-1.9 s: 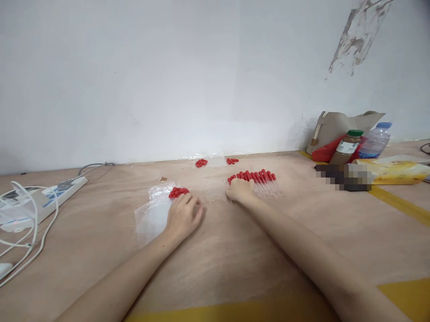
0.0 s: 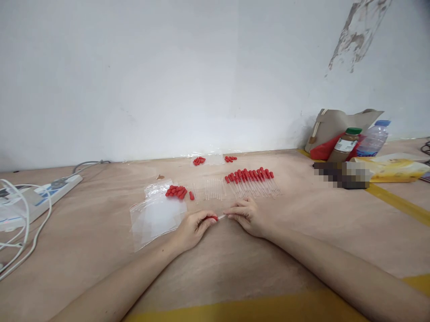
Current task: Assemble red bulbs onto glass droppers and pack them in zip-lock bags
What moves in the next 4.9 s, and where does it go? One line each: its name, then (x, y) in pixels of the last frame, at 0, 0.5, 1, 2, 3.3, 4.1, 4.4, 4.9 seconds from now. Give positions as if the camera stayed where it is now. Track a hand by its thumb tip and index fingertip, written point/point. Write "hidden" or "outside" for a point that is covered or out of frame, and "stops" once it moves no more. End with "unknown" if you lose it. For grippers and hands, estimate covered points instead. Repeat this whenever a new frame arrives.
red rubber bulb: (213, 218) (210, 219) (210, 221) (227, 188) (228, 178) hidden hidden hidden
glass dropper tube: (224, 216) (224, 217) (223, 219) (233, 199) hidden hidden hidden hidden
red rubber bulb: (191, 195) (191, 195) (191, 195) (191, 195) (191, 195) (195, 196) (197, 196) (211, 212)
glass dropper tube: hidden hidden hidden hidden hidden (227, 182) (237, 195) (230, 203)
left hand: (214, 218)/(218, 221) (216, 220)/(217, 222) (217, 221)/(217, 224) (209, 215)/(211, 201) (210, 217)/(214, 215) (193, 197)/(192, 200) (197, 203)/(198, 199) (214, 212)/(214, 214)
right hand: (230, 215)/(223, 214) (230, 215)/(225, 218) (231, 216)/(227, 220) (235, 201)/(239, 208) (229, 181)/(233, 185) (231, 185)/(233, 186) (243, 202)/(234, 196) (238, 206)/(235, 209)

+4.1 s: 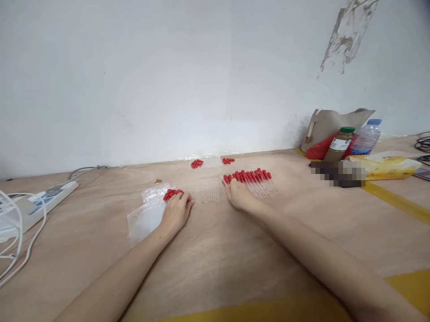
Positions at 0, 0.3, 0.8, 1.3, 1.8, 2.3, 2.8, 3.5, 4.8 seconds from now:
red rubber bulb: (193, 199) (194, 200) (209, 215) (211, 216) (210, 222) (209, 226) (211, 231) (226, 182) hidden
glass dropper tube: (225, 184) (235, 197) (228, 206) (224, 215) (224, 219) (224, 223) (224, 229) (234, 191) hidden
left hand: (191, 201)/(191, 204) (195, 206)/(196, 203) (212, 215)/(212, 217) (212, 218)/(216, 216) (216, 225)/(219, 225) (216, 228)/(217, 227) (220, 235)/(218, 233) (210, 221)/(212, 219) (209, 222)/(213, 220)
right hand: (229, 187)/(231, 188) (241, 204)/(232, 199) (236, 208)/(233, 211) (232, 216)/(228, 217) (231, 217)/(224, 218) (231, 221)/(228, 226) (227, 227)/(233, 235) (235, 192)/(238, 200) (219, 189)/(222, 191)

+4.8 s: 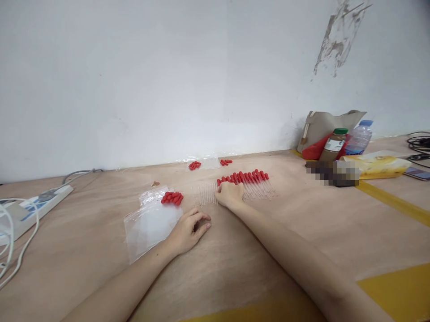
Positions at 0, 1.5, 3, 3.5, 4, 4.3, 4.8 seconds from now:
red rubber bulb: hidden (205, 222) (207, 225) (207, 228) (219, 192) (220, 183) (220, 183)
glass dropper tube: hidden (225, 209) (220, 222) (219, 225) (228, 200) (226, 193) hidden
left hand: (208, 224)/(212, 222) (206, 224)/(206, 222) (213, 227)/(215, 228) (213, 230)/(216, 230) (205, 224)/(208, 213) (205, 226)/(208, 222) (205, 225)/(209, 222)
right hand: (218, 191)/(221, 192) (234, 210)/(231, 213) (227, 220)/(221, 225) (223, 225)/(220, 229) (232, 202)/(233, 208) (225, 185)/(229, 192) (222, 187)/(228, 191)

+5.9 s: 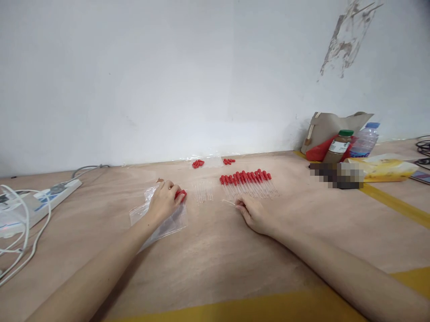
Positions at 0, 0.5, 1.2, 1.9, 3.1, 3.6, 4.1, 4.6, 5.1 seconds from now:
red rubber bulb: (181, 192) (202, 204) (210, 211) (212, 210) (209, 223) (209, 215) (230, 178) hidden hidden
glass dropper tube: (229, 203) (241, 197) (228, 204) (224, 210) (222, 220) (219, 217) (236, 187) hidden hidden
left hand: (182, 192)/(179, 193) (200, 205)/(201, 205) (211, 213)/(214, 213) (212, 213)/(215, 214) (217, 223)/(218, 226) (209, 218)/(216, 212) (207, 217)/(204, 220) (206, 218)/(205, 221) (196, 206)/(195, 209)
right hand: (240, 206)/(237, 207) (245, 196)/(242, 194) (235, 207)/(232, 210) (231, 211)/(228, 213) (228, 220)/(227, 226) (225, 219)/(225, 222) (236, 182)/(239, 189) (227, 183)/(233, 188) (213, 188)/(214, 184)

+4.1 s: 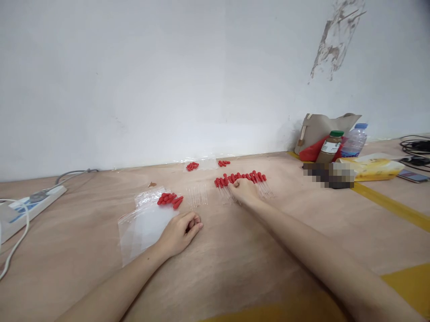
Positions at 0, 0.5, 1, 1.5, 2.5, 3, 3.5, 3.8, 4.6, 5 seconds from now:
red rubber bulb: (177, 203) (177, 203) (179, 200) (182, 202) (205, 220) (208, 229) (205, 232) (205, 235) (224, 183) (233, 179)
glass dropper tube: hidden hidden hidden (209, 185) (219, 219) (219, 226) (218, 228) (217, 233) (232, 194) hidden
left hand: (201, 224)/(199, 227) (201, 224)/(199, 227) (190, 211)/(189, 215) (184, 206)/(181, 208) (208, 223)/(211, 222) (211, 229)/(215, 232) (212, 233)/(213, 234) (213, 236)/(214, 237) (199, 224)/(202, 213) (200, 225)/(203, 224)
right hand: (232, 185)/(235, 193) (222, 186)/(228, 191) (208, 192)/(209, 187) (210, 190)/(210, 188) (227, 221)/(220, 220) (226, 225)/(219, 224) (225, 227)/(219, 231) (222, 230)/(219, 236) (234, 198)/(235, 205) (231, 183)/(233, 188)

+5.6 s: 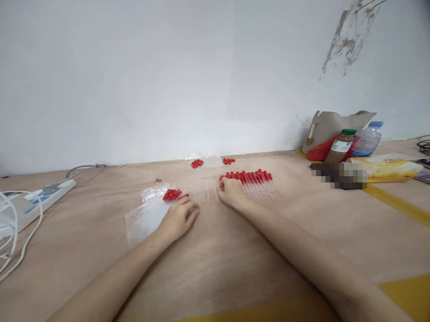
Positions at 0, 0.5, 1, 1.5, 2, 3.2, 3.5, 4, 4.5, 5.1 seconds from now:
red rubber bulb: (185, 196) (185, 198) (207, 212) (208, 213) (206, 216) (206, 227) (206, 227) (212, 212) (235, 180) hidden
glass dropper tube: hidden hidden (226, 203) (221, 211) (219, 215) (218, 224) (219, 224) (226, 213) (239, 191) hidden
left hand: (197, 210)/(200, 210) (182, 198)/(185, 198) (205, 213)/(207, 206) (210, 217)/(215, 216) (210, 218)/(212, 218) (215, 227)/(215, 228) (215, 230)/(216, 228) (208, 219)/(210, 207) (211, 226)/(216, 227) (210, 226)/(215, 228)
right hand: (221, 187)/(221, 187) (219, 186)/(218, 182) (233, 206)/(225, 205) (230, 213)/(221, 211) (228, 217)/(218, 215) (225, 223)/(219, 227) (225, 224)/(218, 227) (232, 214)/(229, 216) (239, 192)/(241, 199) (219, 187)/(224, 190)

